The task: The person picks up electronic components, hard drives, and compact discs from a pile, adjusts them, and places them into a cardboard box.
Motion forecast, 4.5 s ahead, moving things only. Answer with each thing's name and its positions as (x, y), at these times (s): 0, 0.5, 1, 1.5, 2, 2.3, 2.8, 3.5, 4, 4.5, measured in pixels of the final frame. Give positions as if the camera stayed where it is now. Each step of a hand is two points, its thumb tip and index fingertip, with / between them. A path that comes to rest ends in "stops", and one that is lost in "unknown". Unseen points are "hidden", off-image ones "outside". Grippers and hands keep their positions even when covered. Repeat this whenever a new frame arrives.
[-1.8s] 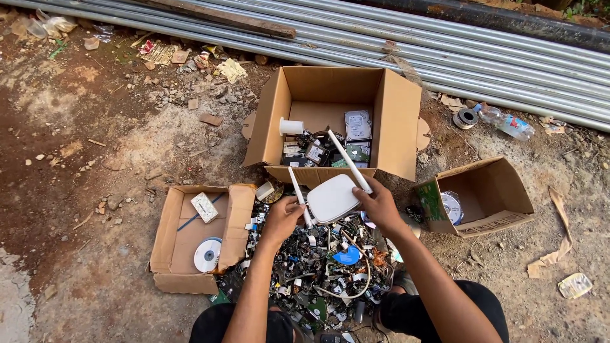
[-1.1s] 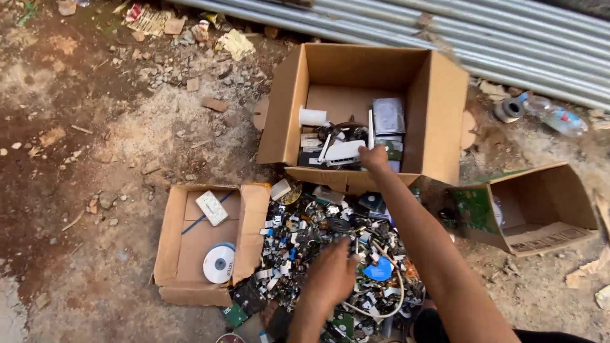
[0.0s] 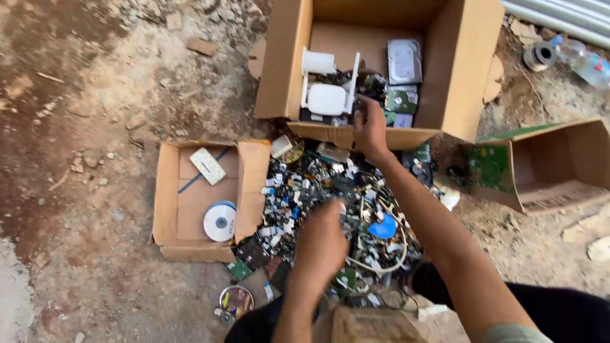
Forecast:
small dark circuit component: hidden hidden hidden (306, 210) (316, 200) (351, 177) (417, 173) (411, 171) (405, 170) (398, 170)
left hand: (333, 232)/(343, 206) (267, 197)/(266, 175) (258, 194)/(255, 174) (246, 193)/(240, 172) (262, 185)/(257, 171) (331, 190)/(327, 170) (412, 186)/(409, 158) (406, 189)/(391, 163) (398, 182)/(393, 172) (386, 176)/(390, 176)
right hand: (359, 116)/(361, 101) (407, 235)/(408, 230) (358, 252)/(355, 245) (308, 220)/(306, 210) (315, 202)/(319, 196) (363, 188)/(358, 174) (434, 175)/(433, 148) (431, 171)/(429, 145) (424, 168)/(416, 168) (422, 170)/(412, 186)

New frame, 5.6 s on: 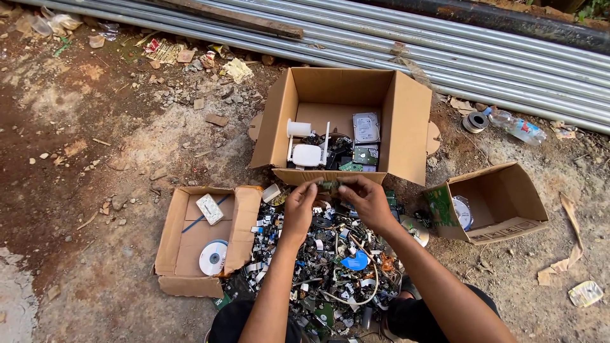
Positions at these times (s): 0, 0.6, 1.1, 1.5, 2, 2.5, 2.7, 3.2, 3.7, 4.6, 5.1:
small dark circuit component: (328, 187) (331, 191) (360, 165) hidden hidden hidden hidden hidden hidden hidden hidden
small circuit component with white connectors: hidden hidden hidden hidden hidden (308, 219) (318, 209) (345, 195) (340, 189) (332, 205) (337, 194)
left hand: (315, 187)/(320, 182) (321, 194)/(318, 181) (327, 217)/(326, 208) (253, 192)/(253, 177) (215, 201)/(209, 186) (236, 195)/(235, 184) (271, 197)/(273, 188) (334, 205)/(334, 191) (331, 194)/(332, 190) (325, 183)/(327, 210) (324, 188)/(332, 191)
right hand: (341, 187)/(339, 182) (338, 194)/(339, 185) (358, 163)/(363, 157) (340, 212)/(338, 205) (302, 232)/(304, 229) (307, 219)/(312, 218) (321, 210)/(320, 216) (359, 191)/(348, 207) (349, 193)/(348, 185) (338, 210)/(341, 197) (349, 192)/(346, 185)

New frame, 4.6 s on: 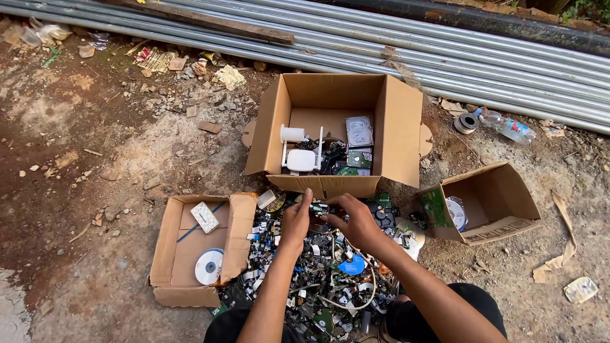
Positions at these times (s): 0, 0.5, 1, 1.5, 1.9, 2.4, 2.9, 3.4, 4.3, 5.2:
small circuit component with white connectors: (319, 210) (325, 199) (323, 195) (319, 190) (313, 192) (296, 196) (292, 199) (316, 199) (348, 171) hidden
left hand: (312, 189)/(314, 215) (312, 193)/(320, 196) (314, 197)/(314, 186) (317, 198)/(314, 186) (302, 191)/(304, 186) (282, 189)/(292, 185) (292, 200)/(301, 194) (308, 195)/(312, 196) (329, 236)/(313, 207) (258, 199)/(259, 190)
right hand: (326, 214)/(329, 202) (336, 196)/(334, 189) (338, 197)/(334, 186) (329, 193)/(328, 184) (325, 202)/(321, 190) (312, 228)/(302, 222) (315, 225)/(305, 225) (327, 199)/(322, 190) (342, 168)/(348, 166) (372, 250)/(371, 247)

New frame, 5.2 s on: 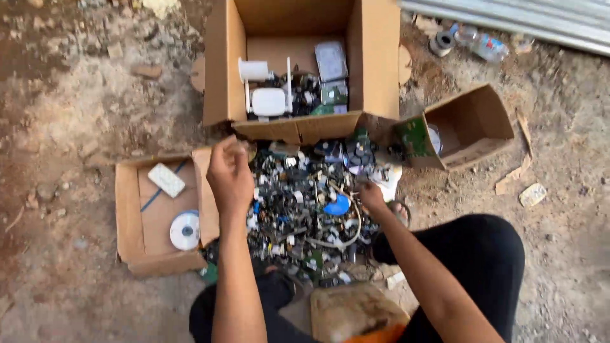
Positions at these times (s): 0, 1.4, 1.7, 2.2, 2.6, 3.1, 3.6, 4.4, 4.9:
black hard drive with green circuit board: (314, 260) (314, 260) (311, 246) (322, 137) (304, 141) (306, 135) (309, 129) (287, 156) (291, 161)
left hand: (239, 151)/(237, 140) (231, 155)/(226, 144) (236, 153)/(232, 144) (312, 162)/(302, 143) (301, 149)/(299, 131) (304, 150)/(291, 125) (300, 155)/(289, 133) (268, 145)/(301, 134) (241, 150)/(300, 138)
right hand: (360, 186)/(357, 183) (316, 260)/(311, 251) (317, 244)/(318, 242) (337, 147)/(341, 139) (326, 169)/(320, 158) (330, 150)/(321, 144) (329, 143)/(321, 138) (305, 189)/(298, 170) (321, 165)/(312, 154)

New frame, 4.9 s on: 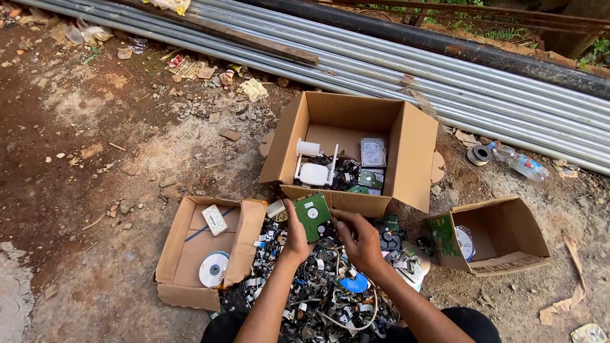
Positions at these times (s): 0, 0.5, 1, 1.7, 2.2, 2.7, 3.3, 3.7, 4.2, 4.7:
black hard drive with green circuit board: (315, 216) (323, 221) (330, 221) (336, 225) (338, 232) (324, 223) (331, 214) (320, 216) (365, 169) (359, 178)
left hand: (280, 199)/(327, 201) (305, 203)/(333, 207) (347, 247)/(326, 204) (347, 240)/(332, 208) (351, 249)/(339, 216) (301, 206)/(336, 207) (321, 203)/(320, 205) (318, 207)/(319, 213) (317, 208)/(307, 203) (279, 199)/(271, 193)
right hand: (337, 225)/(332, 215) (349, 215)/(344, 204) (354, 215)/(344, 206) (343, 222)/(338, 212) (342, 223)/(338, 212) (348, 214)/(343, 206) (337, 231)/(339, 225) (334, 227)/(335, 219) (372, 179)/(372, 183) (370, 200)/(370, 189)

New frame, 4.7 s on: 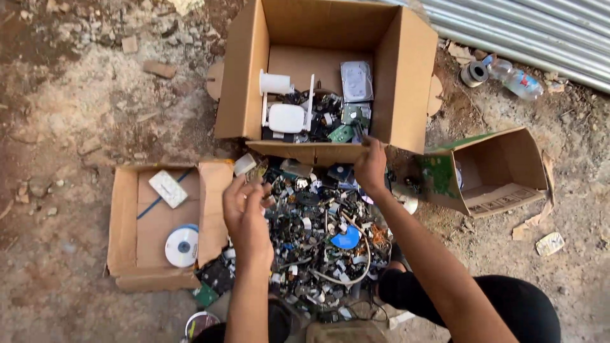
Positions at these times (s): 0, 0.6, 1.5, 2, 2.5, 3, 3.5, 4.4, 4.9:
hard drive with blue and white label: hidden (347, 186) (356, 203) (362, 158) (329, 166) (309, 182) (316, 185) (331, 192) (345, 182)
left hand: (261, 189)/(247, 177) (223, 200)/(209, 188) (296, 199)/(291, 189) (356, 204)/(336, 174) (341, 192)/(324, 163) (274, 178)/(319, 172) (281, 179)/(324, 172) (318, 187)/(328, 176) (347, 204)/(316, 169)
right hand: (369, 154)/(368, 140) (366, 210)/(367, 208) (368, 209)/(366, 211) (383, 181)/(378, 172) (346, 191)/(350, 175) (340, 214)/(339, 205) (344, 213)/(354, 186) (365, 183)/(360, 159) (369, 174)/(355, 171)

